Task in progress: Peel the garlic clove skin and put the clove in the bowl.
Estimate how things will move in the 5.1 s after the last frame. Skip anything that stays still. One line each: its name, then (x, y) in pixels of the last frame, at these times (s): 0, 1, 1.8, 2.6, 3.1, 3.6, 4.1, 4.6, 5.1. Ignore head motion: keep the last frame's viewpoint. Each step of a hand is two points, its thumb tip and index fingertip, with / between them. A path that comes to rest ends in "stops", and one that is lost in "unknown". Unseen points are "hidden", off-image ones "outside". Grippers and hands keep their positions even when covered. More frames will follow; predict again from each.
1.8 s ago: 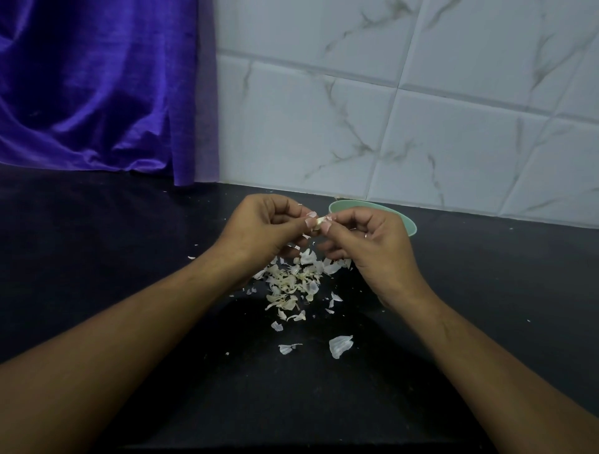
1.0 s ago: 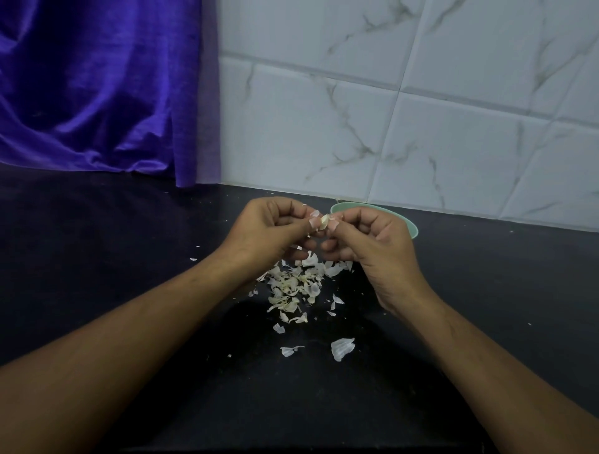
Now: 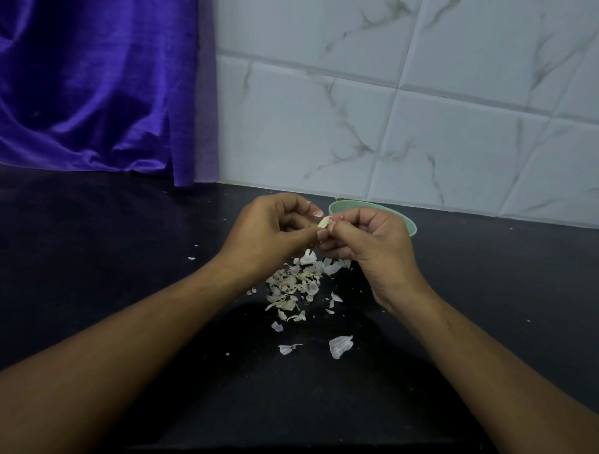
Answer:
small garlic clove: (324, 223) (321, 217) (320, 228) (320, 224) (323, 225) (312, 209) (315, 220) (317, 226) (316, 232)
left hand: (324, 234)/(321, 221) (315, 225)/(313, 221) (312, 229)/(315, 226) (310, 225)/(315, 221) (321, 232)/(319, 221) (310, 217)/(311, 211) (315, 225)/(311, 221) (315, 223)/(311, 220) (314, 224)/(309, 224)
right hand: (332, 228)/(327, 225) (326, 222)/(324, 222) (328, 222)/(324, 233) (328, 226)/(325, 229) (329, 227)/(325, 229) (323, 234)/(319, 240) (315, 239)/(323, 223) (318, 235)/(319, 226) (319, 238)/(312, 232)

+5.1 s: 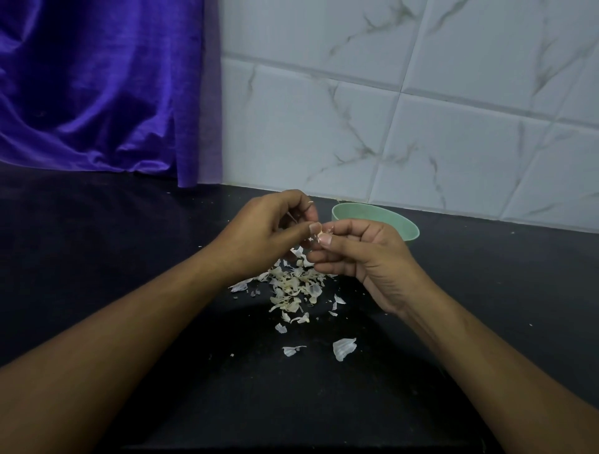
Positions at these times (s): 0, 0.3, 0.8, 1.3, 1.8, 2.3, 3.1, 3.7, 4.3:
small garlic clove: (320, 234) (323, 229) (336, 213) (325, 222) (305, 215) (305, 218) (319, 228) (325, 226) (326, 227)
left hand: (318, 227)/(313, 227) (316, 226)/(314, 228) (325, 239)/(320, 243) (315, 236)/(302, 231) (304, 215)/(301, 214) (305, 217)/(299, 215) (313, 230)/(318, 223) (319, 227)/(319, 225) (319, 226)/(320, 231)
right hand: (323, 241)/(316, 235) (323, 235)/(316, 229) (334, 218)/(329, 216) (328, 224)/(323, 218) (330, 218)/(316, 234) (315, 244)/(322, 238) (323, 236)/(326, 228) (320, 237)/(327, 228) (324, 236)/(322, 226)

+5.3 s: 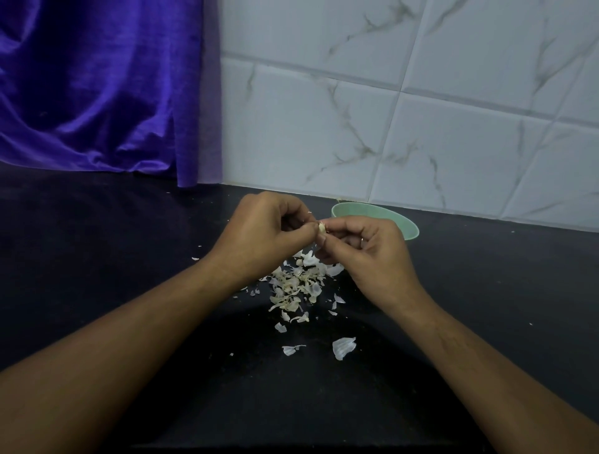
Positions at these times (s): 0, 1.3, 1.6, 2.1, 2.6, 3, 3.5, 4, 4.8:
small garlic clove: (322, 228) (328, 213) (327, 215) (327, 214) (325, 214) (334, 215) (330, 222) (327, 218) (329, 223)
left hand: (317, 227)/(317, 233) (319, 213)/(316, 216) (321, 216)/(316, 220) (322, 212)/(319, 219) (323, 211)/(320, 224) (319, 217)/(315, 223) (317, 219)/(319, 219) (322, 223)/(315, 222) (324, 224)/(323, 232)
right hand: (321, 237)/(316, 227) (329, 224)/(329, 218) (327, 230)/(330, 219) (327, 226)/(326, 214) (326, 226)/(323, 211) (331, 224)/(336, 216) (333, 220)/(332, 217) (329, 222)/(328, 216) (331, 226)/(325, 223)

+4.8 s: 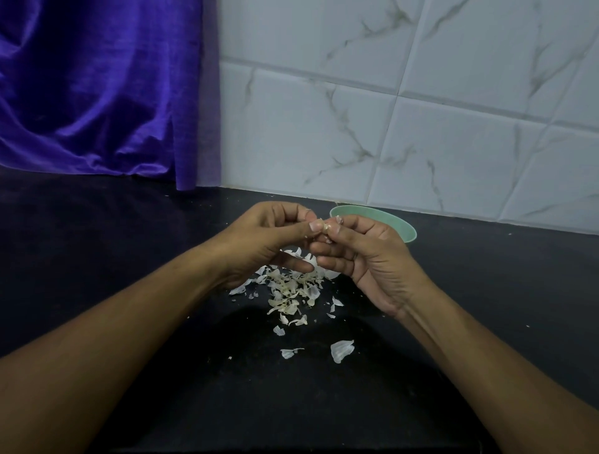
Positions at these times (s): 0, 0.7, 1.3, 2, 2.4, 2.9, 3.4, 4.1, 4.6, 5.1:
small garlic clove: (327, 227) (325, 222) (327, 220) (320, 232) (319, 236) (322, 227) (321, 225) (334, 221) (338, 218) (323, 199)
left hand: (322, 227)/(321, 235) (318, 227)/(315, 231) (309, 238)/(309, 231) (311, 229)/(309, 236) (311, 239)/(313, 247) (313, 225)/(313, 234) (311, 227)/(311, 238) (300, 235)/(307, 230) (306, 228)/(313, 221) (307, 228)/(286, 234)
right hand: (329, 229)/(323, 226) (327, 225)/(328, 219) (327, 230)/(326, 216) (321, 236)/(320, 227) (322, 239)/(321, 229) (324, 230)/(327, 222) (324, 231)/(322, 217) (332, 226)/(334, 216) (335, 224)/(334, 216) (321, 199)/(320, 199)

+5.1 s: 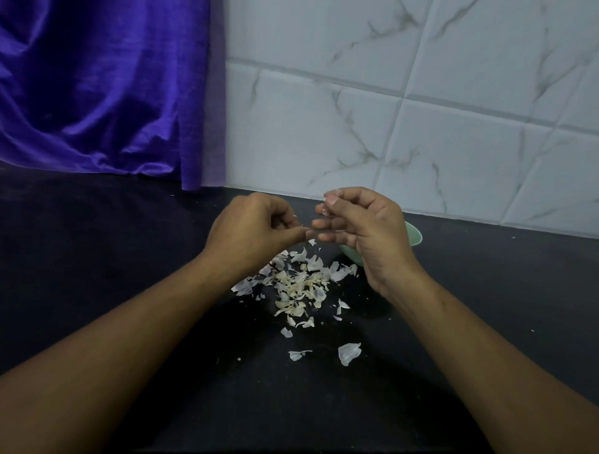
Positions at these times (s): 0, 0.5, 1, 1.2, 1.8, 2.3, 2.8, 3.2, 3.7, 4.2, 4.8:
small garlic clove: (330, 201) (338, 218) (337, 222) (328, 227) hidden hidden hidden hidden hidden (321, 220) (323, 215)
left hand: (314, 230)/(293, 236) (312, 230)/(286, 241) (317, 227)/(285, 234) (323, 238)/(309, 227) (305, 216)/(308, 218) (311, 217)/(305, 229) (315, 218)/(308, 235) (316, 222)/(295, 241) (305, 200)/(293, 232) (314, 219)/(308, 216) (317, 221)/(316, 223)
right hand: (328, 201)/(327, 201) (340, 207)/(325, 207) (334, 210)/(327, 212) (325, 217)/(317, 218) (328, 220)/(322, 214) (309, 242)/(309, 230) (311, 237)/(306, 228) (327, 212)/(332, 224) (317, 223)/(320, 225) (320, 229)/(313, 217) (322, 223)/(327, 220)

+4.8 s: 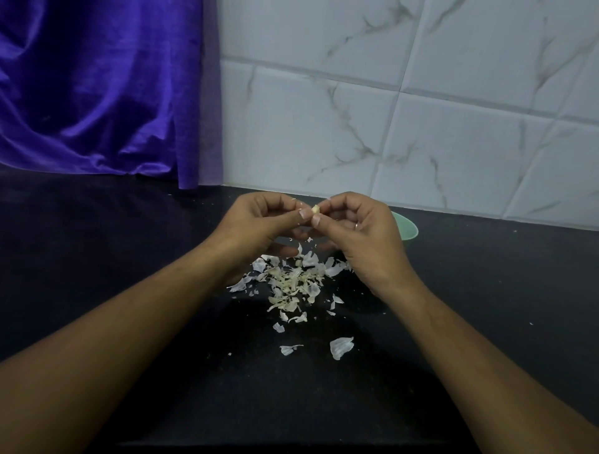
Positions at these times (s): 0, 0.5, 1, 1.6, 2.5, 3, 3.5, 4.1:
small garlic clove: (315, 210) (317, 222) (315, 224) (323, 202) (320, 198) (335, 197) (330, 199) (321, 202)
left hand: (310, 215)/(309, 218) (304, 217)/(305, 225) (301, 219)/(301, 229) (293, 209)/(300, 225) (296, 221)/(296, 231) (308, 229)/(298, 232) (306, 228)/(284, 234) (306, 216)/(300, 229)
right hand: (315, 218)/(320, 215) (310, 227)/(319, 222) (309, 232)/(311, 221) (323, 212)/(322, 203) (319, 209)/(317, 199) (339, 197)/(336, 190) (334, 196)/(331, 193) (326, 210)/(322, 202)

